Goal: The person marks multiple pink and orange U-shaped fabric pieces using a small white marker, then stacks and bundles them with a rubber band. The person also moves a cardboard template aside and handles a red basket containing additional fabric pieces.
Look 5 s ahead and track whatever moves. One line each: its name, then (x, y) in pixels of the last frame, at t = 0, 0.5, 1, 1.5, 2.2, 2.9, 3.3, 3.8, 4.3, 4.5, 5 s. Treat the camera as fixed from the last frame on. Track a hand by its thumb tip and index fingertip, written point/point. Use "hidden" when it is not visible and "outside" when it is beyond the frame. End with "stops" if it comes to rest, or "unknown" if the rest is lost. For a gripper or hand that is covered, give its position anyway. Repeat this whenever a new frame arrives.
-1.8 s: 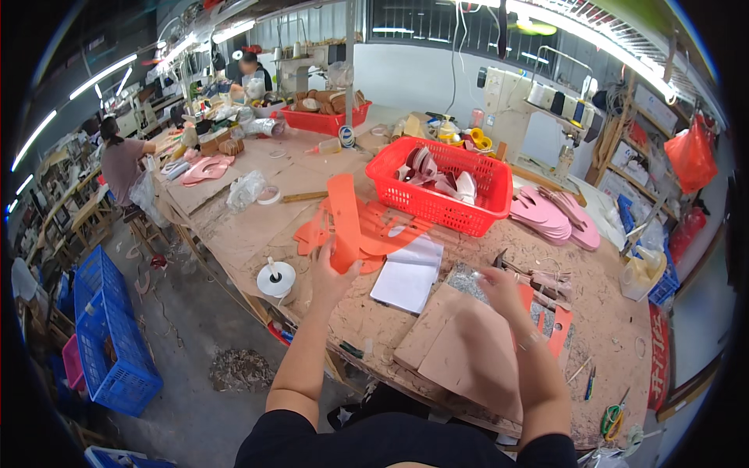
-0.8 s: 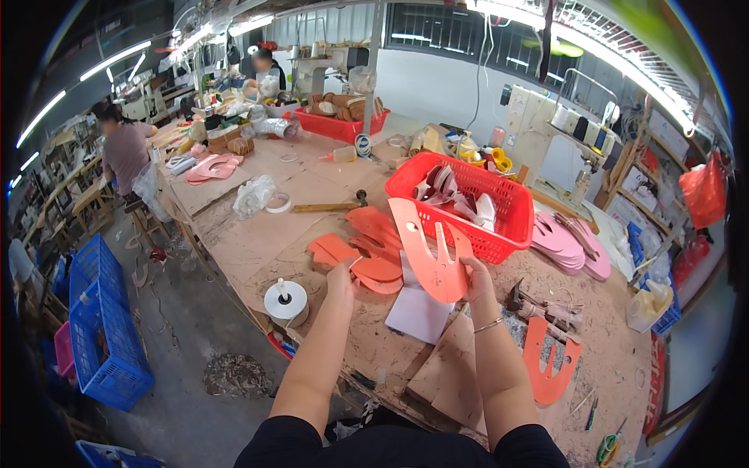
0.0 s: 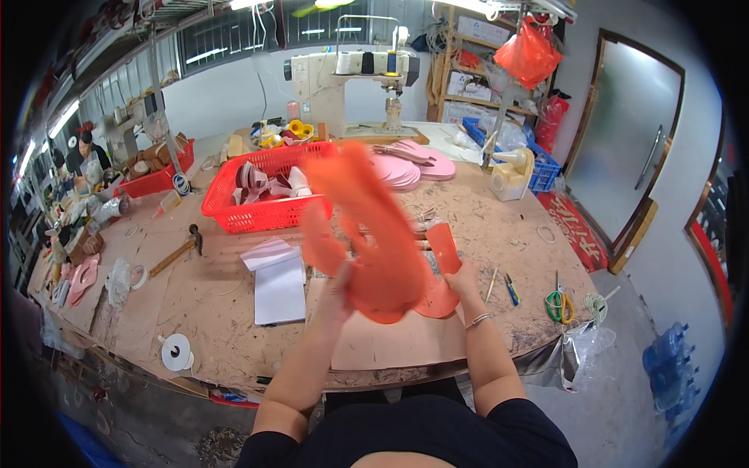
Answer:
stack of orange U-shaped pieces: (369, 240) (417, 252) (427, 250) (435, 278) (398, 275) (388, 279) (393, 280) (365, 290) (354, 256) (353, 263) (365, 273)
white rubber band: (305, 281) (389, 268) (415, 273) (536, 148) hidden hidden hidden hidden (439, 299) (394, 288) hidden
left hand: (333, 265)/(344, 256) (404, 269)/(393, 246) (419, 285)/(422, 263) (416, 304)/(424, 288) (395, 316)/(396, 285) (405, 338)/(400, 306) (406, 348)/(403, 305) (395, 336)/(392, 303) (345, 255)/(341, 244) (345, 256)/(343, 249) (339, 263)/(340, 254)
right hand: (442, 269)/(450, 259) (464, 269)/(470, 260) (427, 273)/(431, 266) (528, 143)/(528, 149) (442, 244)/(430, 241) (429, 266)/(421, 268) (424, 274)/(421, 278) (419, 280)/(415, 282) (423, 299)/(432, 296) (396, 303)/(397, 293) (422, 304)/(418, 296)

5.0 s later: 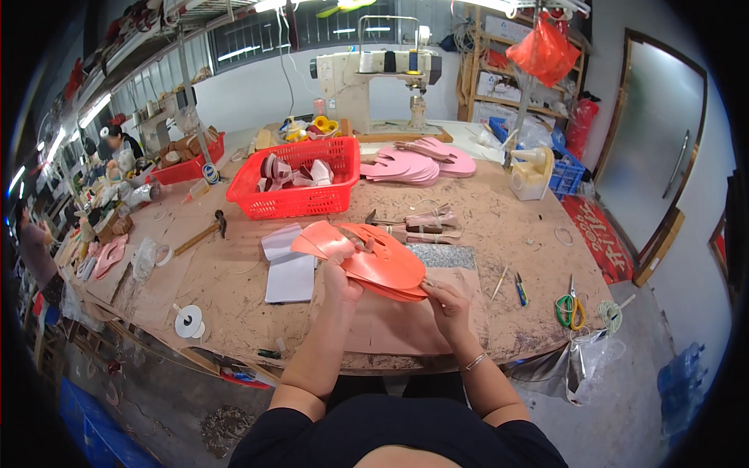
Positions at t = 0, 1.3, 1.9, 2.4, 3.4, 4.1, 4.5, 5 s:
stack of orange U-shaped pieces: (372, 260) (372, 251) (376, 249) (378, 260) (414, 267) (358, 245) (399, 273) (401, 239)
white rubber band: hidden hidden (392, 263) (403, 270) hidden (378, 268) (373, 268) (367, 268)
left hand: (348, 249)/(351, 241) (372, 281)/(372, 260) (387, 270)/(390, 250) (385, 280)/(387, 262) (404, 292)/(414, 266) (356, 266)/(361, 248) (387, 298)/(398, 278) (367, 261)/(365, 240)
right hand: (425, 295)/(422, 286) (412, 273)/(401, 281) (398, 264)/(394, 260) (430, 248)/(420, 247) (451, 308)/(415, 248) (406, 256)/(397, 242) (411, 256)/(393, 227) (424, 261)/(421, 245)

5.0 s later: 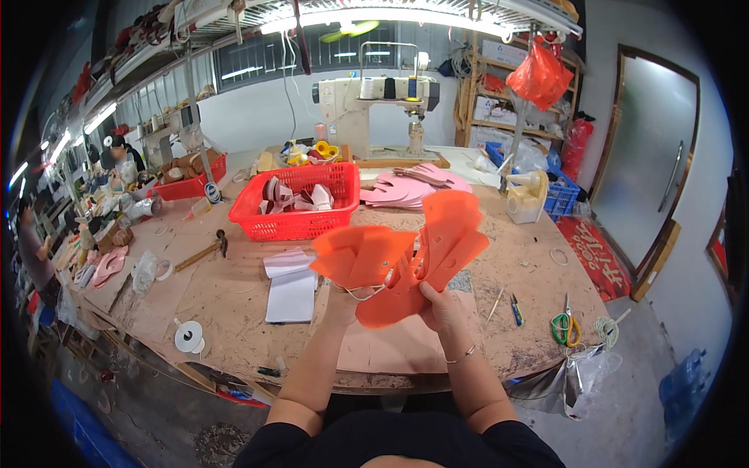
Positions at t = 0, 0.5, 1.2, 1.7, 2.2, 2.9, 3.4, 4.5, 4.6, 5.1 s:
stack of orange U-shaped pieces: (398, 263) (377, 268) (359, 262) (386, 305) (402, 265) (414, 250) (400, 269) (370, 266) (369, 273) (377, 268)
white rubber band: (365, 291) (349, 294) (341, 296) (367, 296) (392, 295) (391, 276) (383, 298) hidden hidden (366, 275)
left hand: (366, 285)/(364, 264) (359, 298)/(352, 280) (356, 305)/(354, 287) (388, 307)/(363, 269) (341, 283)/(304, 279) (388, 269)/(351, 247) (395, 304)/(395, 287) (359, 269)/(367, 260) (360, 270)/(368, 262) (370, 275)/(380, 266)
right hand: (420, 284)/(417, 269) (399, 298)/(405, 281) (390, 285)/(388, 282) (422, 308)/(421, 299) (426, 299)/(429, 280) (429, 278)/(433, 265) (419, 269)/(433, 259) (381, 339)/(384, 302) (385, 336)/(386, 302) (384, 333)/(378, 313)

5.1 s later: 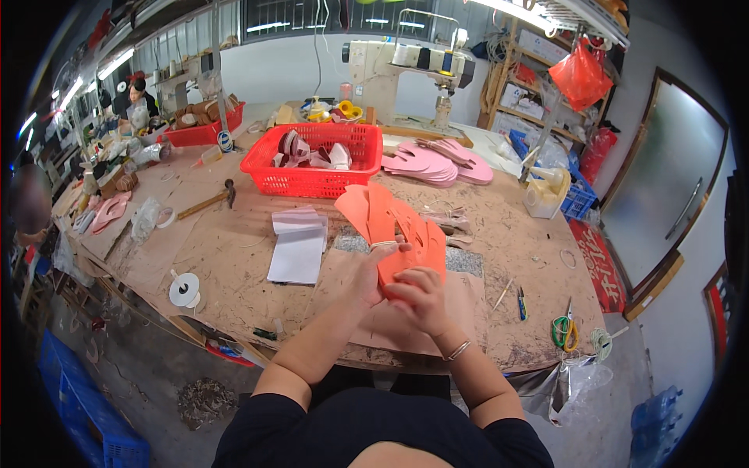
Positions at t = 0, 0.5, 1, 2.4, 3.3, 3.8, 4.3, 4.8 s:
stack of orange U-shaped pieces: (396, 238) (382, 230) (388, 247) (350, 270) (380, 254) (381, 249) (400, 243) (438, 268)
white rubber band: (384, 243) (373, 246) (372, 265) (393, 290) (417, 270) (420, 256) hidden hidden
left hand: (388, 244)/(398, 236) (368, 258)/(379, 235) (372, 272)/(376, 244) (389, 283)/(406, 273) (355, 260)/(358, 242) (326, 240)/(361, 227) (397, 246)/(399, 226) (433, 298)/(411, 258)
right hand: (393, 307)/(391, 284) (407, 306)/(437, 253) (423, 275)/(440, 250) (397, 277)/(391, 267) (408, 270)/(414, 260) (413, 273)/(405, 262) (394, 299)/(410, 267) (457, 289)/(451, 278)

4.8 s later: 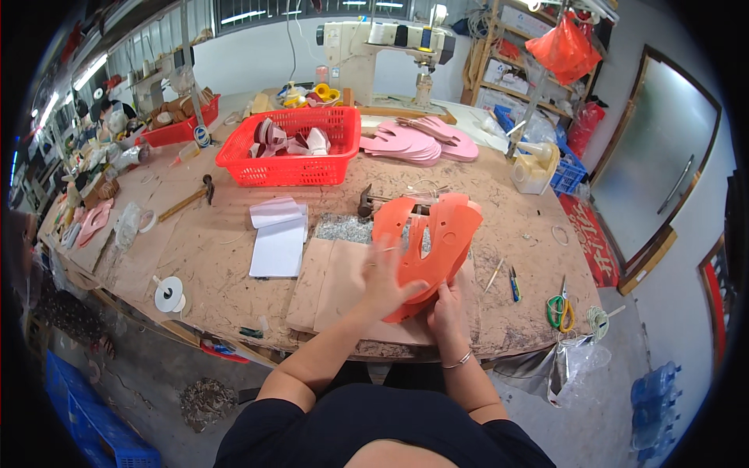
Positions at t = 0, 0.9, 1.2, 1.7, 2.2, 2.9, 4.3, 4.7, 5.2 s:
stack of orange U-shaped pieces: (424, 252) (399, 243) (389, 253) (385, 244) (387, 241) (389, 240) (399, 245) (370, 251) (332, 245)
white rubber band: hidden (361, 275) (354, 280) (348, 269) (352, 267) (361, 260) (370, 266) (343, 278) (376, 236)
left hand: (420, 283)/(394, 243) (379, 274)/(380, 261) (370, 292)/(370, 272) (365, 277)/(364, 258) (366, 279)/(366, 260) (375, 287)/(379, 258) (379, 288)/(378, 269) (356, 276)/(351, 255) (329, 277)/(333, 258)
right hand: (444, 273)/(437, 261) (423, 264)/(431, 251) (413, 286)/(420, 271) (422, 276)/(414, 264) (403, 284)/(411, 269) (403, 285)/(405, 266) (417, 259)/(432, 252) (404, 273)/(406, 260) (365, 306)/(367, 281)

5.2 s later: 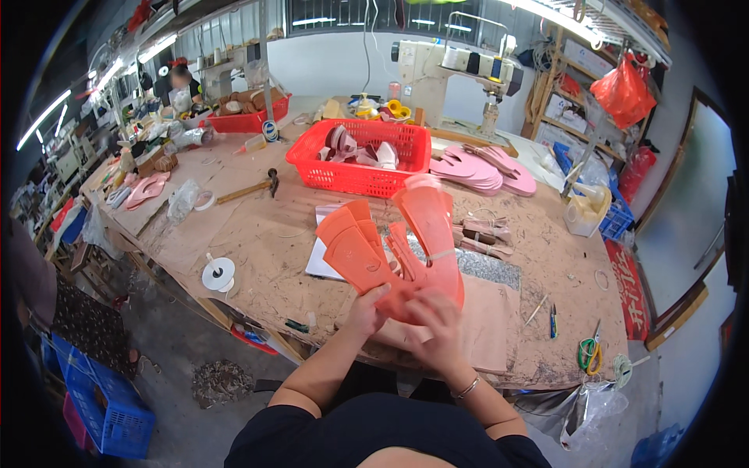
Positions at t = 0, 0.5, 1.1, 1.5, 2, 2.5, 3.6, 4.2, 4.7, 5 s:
stack of orange U-shaped pieces: (396, 255) (413, 260) (242, 202) (240, 226) stops
white rubber band: (440, 254) (456, 273) (260, 176) (245, 208) stops
small bundle of pink strips: hidden hidden (445, 232) (445, 232) (448, 231) (442, 309) (445, 318) (481, 323) (496, 332) (483, 323)
left hand: (385, 285)/(390, 269) (385, 279)/(392, 257) (249, 226)/(249, 226) (372, 261)/(373, 249) (440, 237)/(449, 225) (433, 308)/(433, 297) (445, 330)/(441, 319) (468, 338)/(466, 326) (485, 346)/(486, 332) (481, 342)/(478, 315)
right hand: (415, 318)/(424, 295) (451, 296)/(452, 286) (464, 303)/(460, 298) (455, 315)/(452, 312) (444, 332)/(446, 322) (440, 328)/(444, 319) (452, 334)/(454, 319) (477, 343)/(487, 327) (504, 335)/(514, 324) (493, 334)/(500, 323)

